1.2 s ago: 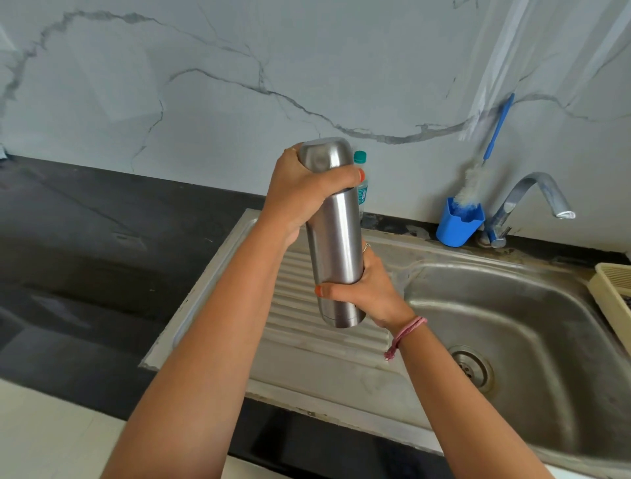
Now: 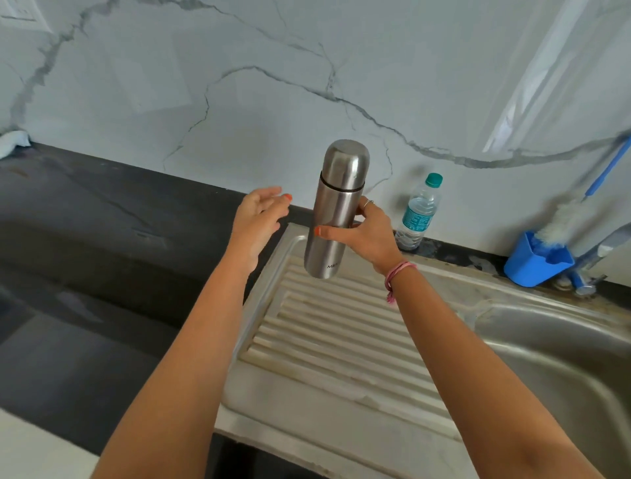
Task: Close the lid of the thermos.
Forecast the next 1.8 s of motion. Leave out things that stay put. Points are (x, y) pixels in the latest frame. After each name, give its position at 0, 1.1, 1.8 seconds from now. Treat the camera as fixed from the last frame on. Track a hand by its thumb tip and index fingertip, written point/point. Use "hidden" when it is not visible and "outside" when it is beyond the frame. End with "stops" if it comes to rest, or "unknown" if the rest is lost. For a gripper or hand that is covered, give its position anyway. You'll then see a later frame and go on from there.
stainless steel thermos with lid: (335, 209) (309, 200) (308, 206)
left hand: (290, 198)/(283, 190) (272, 252)/(270, 245) (274, 257)/(273, 249)
right hand: (318, 229)/(341, 202) (295, 212)/(318, 194) (294, 221)/(315, 201)

